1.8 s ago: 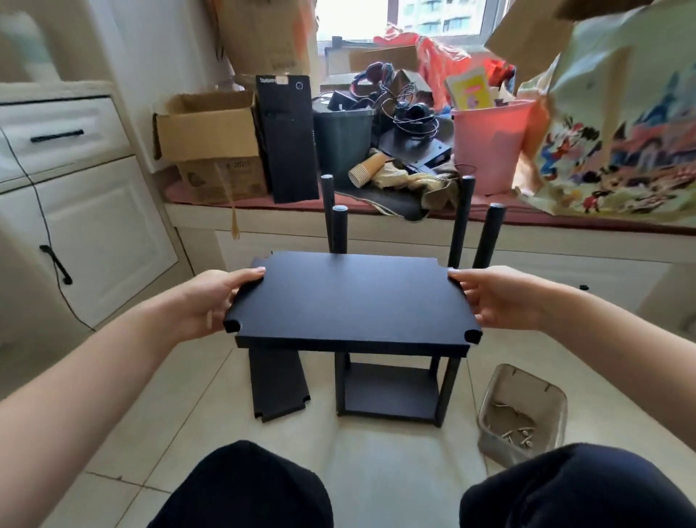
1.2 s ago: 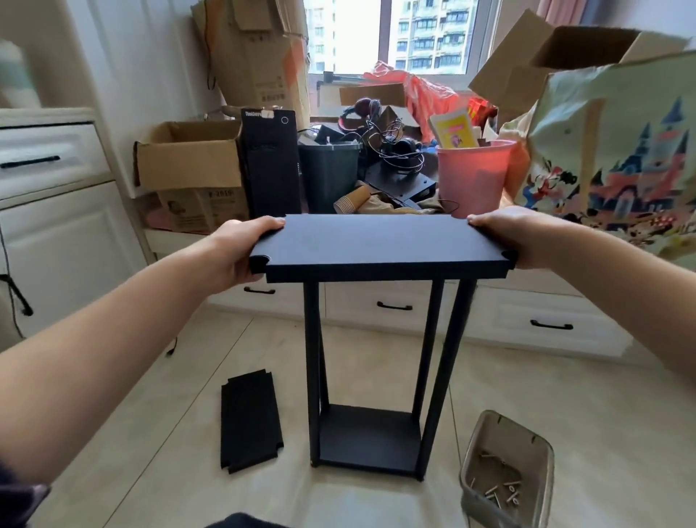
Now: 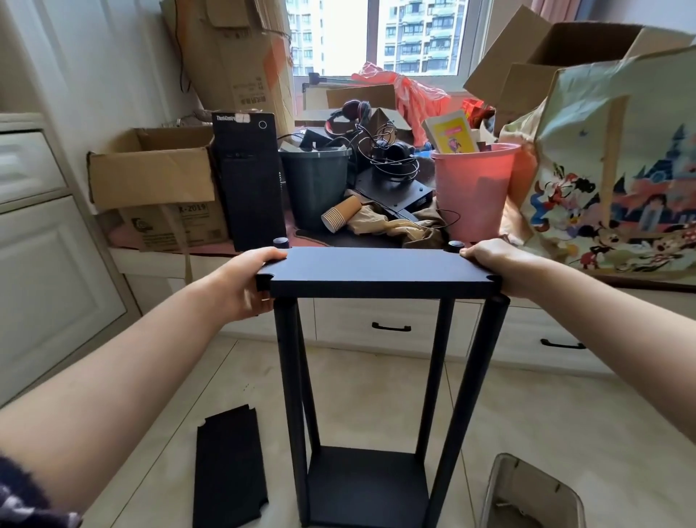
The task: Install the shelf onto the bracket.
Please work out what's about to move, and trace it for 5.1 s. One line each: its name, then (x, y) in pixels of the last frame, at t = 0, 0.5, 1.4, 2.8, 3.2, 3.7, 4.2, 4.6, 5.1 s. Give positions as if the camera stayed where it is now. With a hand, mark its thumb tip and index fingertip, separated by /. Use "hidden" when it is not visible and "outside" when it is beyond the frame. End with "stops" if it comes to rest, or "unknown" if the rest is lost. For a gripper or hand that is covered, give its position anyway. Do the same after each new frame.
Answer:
black shelf board with notched corners: (381, 270) (386, 272) (395, 281) (383, 326) (381, 344) (379, 358) (379, 372) (378, 380) (377, 390)
left hand: (293, 256)/(292, 263) (300, 260)/(295, 269) (310, 279)/(310, 294) (298, 322)/(305, 320) (300, 339)/(305, 338) (300, 358)/(308, 356) (301, 368)/(308, 363) (304, 375)/(308, 371) (305, 383)/(308, 375)
right hand: (460, 255)/(455, 259) (464, 256)/(467, 264) (467, 255)/(469, 274) (468, 322)/(465, 323) (463, 340)/(459, 341) (460, 355)/(454, 356) (456, 372)/(448, 372) (454, 379)/(446, 380) (451, 391)/(443, 389)

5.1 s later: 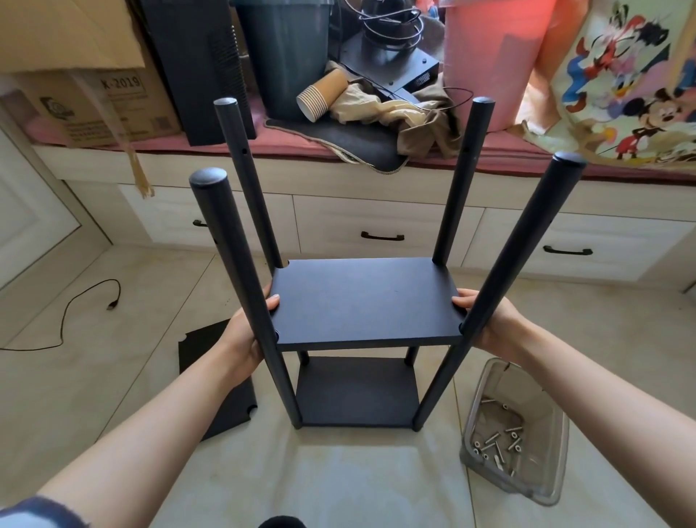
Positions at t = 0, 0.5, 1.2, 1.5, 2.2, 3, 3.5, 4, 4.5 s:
black shelf board with notched corners: (365, 302) (365, 308) (365, 310) (365, 309) (364, 320) (364, 321) (366, 321) stops
black four-post bracket frame with base: (357, 392) (357, 392) (357, 392) (357, 392) (357, 392) (357, 392) (357, 392) (365, 414) (367, 419)
left hand: (280, 296)/(285, 288) (283, 304)/(287, 290) (283, 304)/(289, 297) (285, 303)/(293, 296) (290, 305)/(296, 290) (288, 307)/(297, 307) (289, 306)/(296, 312) (289, 308)/(295, 310) (244, 359)/(250, 357)
right hand: (451, 300)/(442, 299) (450, 304)/(440, 301) (450, 311)/(438, 301) (449, 311)/(436, 300) (440, 323)/(433, 321) (442, 322)/(440, 330) (491, 369)/(457, 324) (448, 348)/(444, 350) (447, 353)/(437, 354)

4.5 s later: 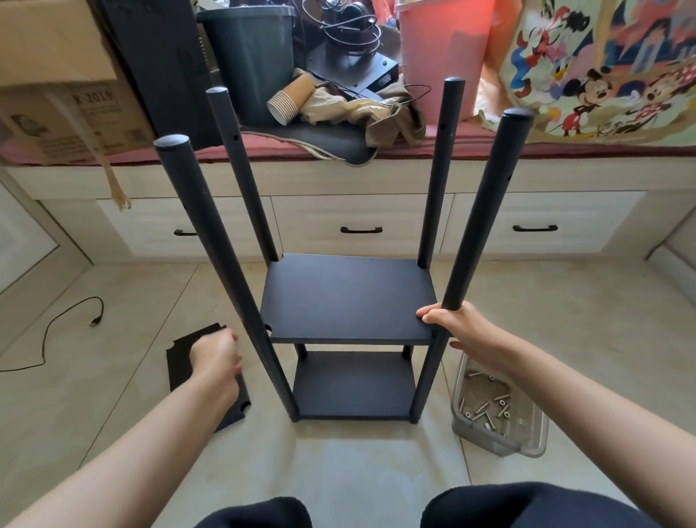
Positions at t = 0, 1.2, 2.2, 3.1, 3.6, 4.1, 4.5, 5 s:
black shelf board with notched corners: (349, 297) (333, 306) (325, 292) (326, 280) (327, 282) (328, 281) (333, 294) (328, 300)
black four-post bracket frame with base: (355, 384) (330, 380) (322, 383) (356, 388) (359, 388) (357, 392) (349, 388) (334, 386)
left hand: (231, 342)/(237, 340) (388, 325)/(388, 322) (381, 313)/(385, 308) (374, 304)/(376, 299) (377, 307)/(383, 305) (377, 305)/(381, 310) (328, 312)/(336, 309) (243, 318)/(221, 328)
right hand: (424, 315)/(415, 318) (410, 311)/(418, 321) (395, 311)/(398, 312) (390, 305)/(402, 293) (390, 342)/(409, 288) (377, 320)/(380, 297) (389, 319)/(389, 299) (388, 321)/(387, 300)

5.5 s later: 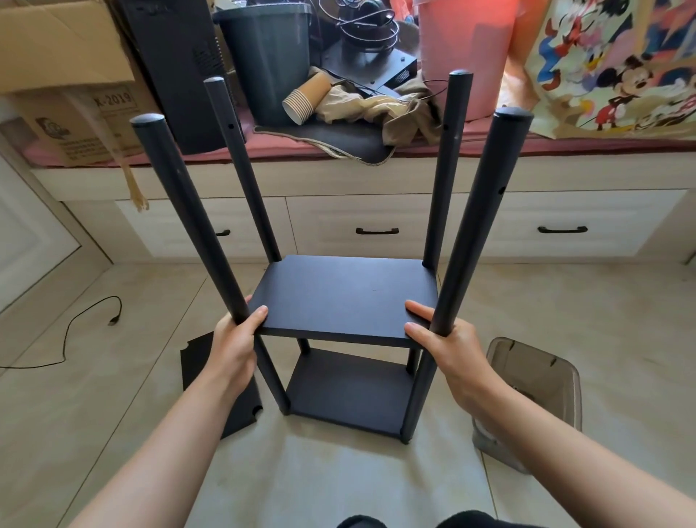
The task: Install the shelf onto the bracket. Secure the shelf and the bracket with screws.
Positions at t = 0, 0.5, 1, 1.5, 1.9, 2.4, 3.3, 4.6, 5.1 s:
black shelf board with notched corners: (346, 297) (349, 292) (353, 288) (354, 290) (361, 288) (358, 281) stops
black four-post bracket frame with base: (349, 392) (354, 385) (355, 378) (378, 392) (383, 393) (381, 386) (395, 386) (400, 381) (395, 385)
translucent plastic screw box: (531, 396) (531, 396) (531, 396) (531, 396) (531, 396) (531, 396) (541, 403) (513, 430) (513, 430)
left hand: (265, 310)/(259, 296) (270, 297)/(271, 286) (283, 276)/(273, 277) (377, 325)/(371, 307) (376, 322)/(376, 300) (367, 317)/(366, 295) (368, 312)/(370, 294) (386, 309)/(367, 296) (370, 312)/(372, 297)
right hand: (404, 326)/(406, 303) (446, 301)/(426, 306) (429, 304)/(415, 311) (434, 305)/(426, 315) (460, 265)/(454, 244) (456, 263)/(453, 253) (474, 422)/(481, 430) (471, 448)/(461, 444) (485, 422)/(477, 420)

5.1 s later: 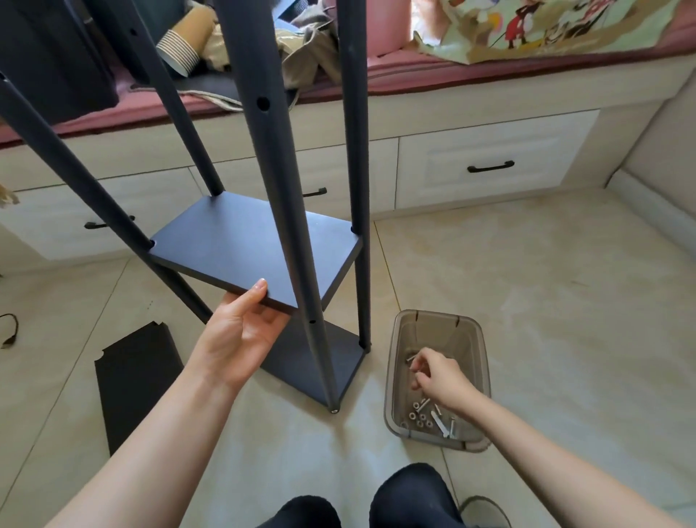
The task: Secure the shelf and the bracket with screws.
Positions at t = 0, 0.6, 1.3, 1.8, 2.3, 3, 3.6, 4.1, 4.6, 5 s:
black shelf board with notched corners: (256, 248) (231, 260) (224, 258) (226, 260) (224, 262) stops
black four-post bracket frame with base: (310, 357) (292, 381) (287, 378) stops
silver screw: hidden (340, 334) (332, 332) (329, 331) (327, 327) (324, 327) stops
right hand: (423, 373)/(415, 373) (352, 346)/(337, 327) (343, 350)/(331, 324) (337, 347)/(330, 334) (332, 338)/(326, 332) (328, 337)/(324, 331) (325, 337)/(326, 337) (322, 330)/(330, 336) (325, 331)/(329, 333) (320, 327)/(325, 333)

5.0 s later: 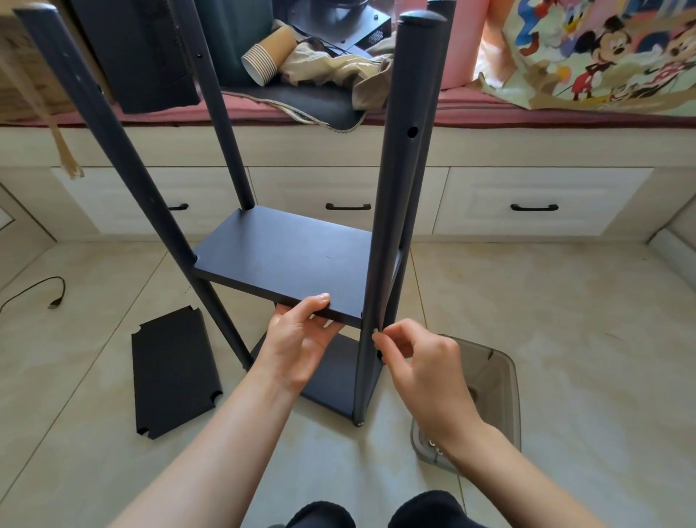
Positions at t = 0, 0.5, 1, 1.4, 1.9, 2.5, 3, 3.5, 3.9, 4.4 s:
black four-post bracket frame with base: (333, 378) (331, 376) (330, 375) (329, 377) (329, 375) (328, 376) (326, 376) (261, 354) (252, 352) (250, 354)
right hand: (376, 336)/(379, 343) (374, 340)/(379, 344) (375, 339)/(381, 343) (374, 341)/(379, 345) (373, 341)/(376, 343) (373, 338)/(355, 310) (369, 340)/(369, 312) (368, 343)/(370, 321) (363, 338)/(368, 319) (362, 342)/(369, 311)

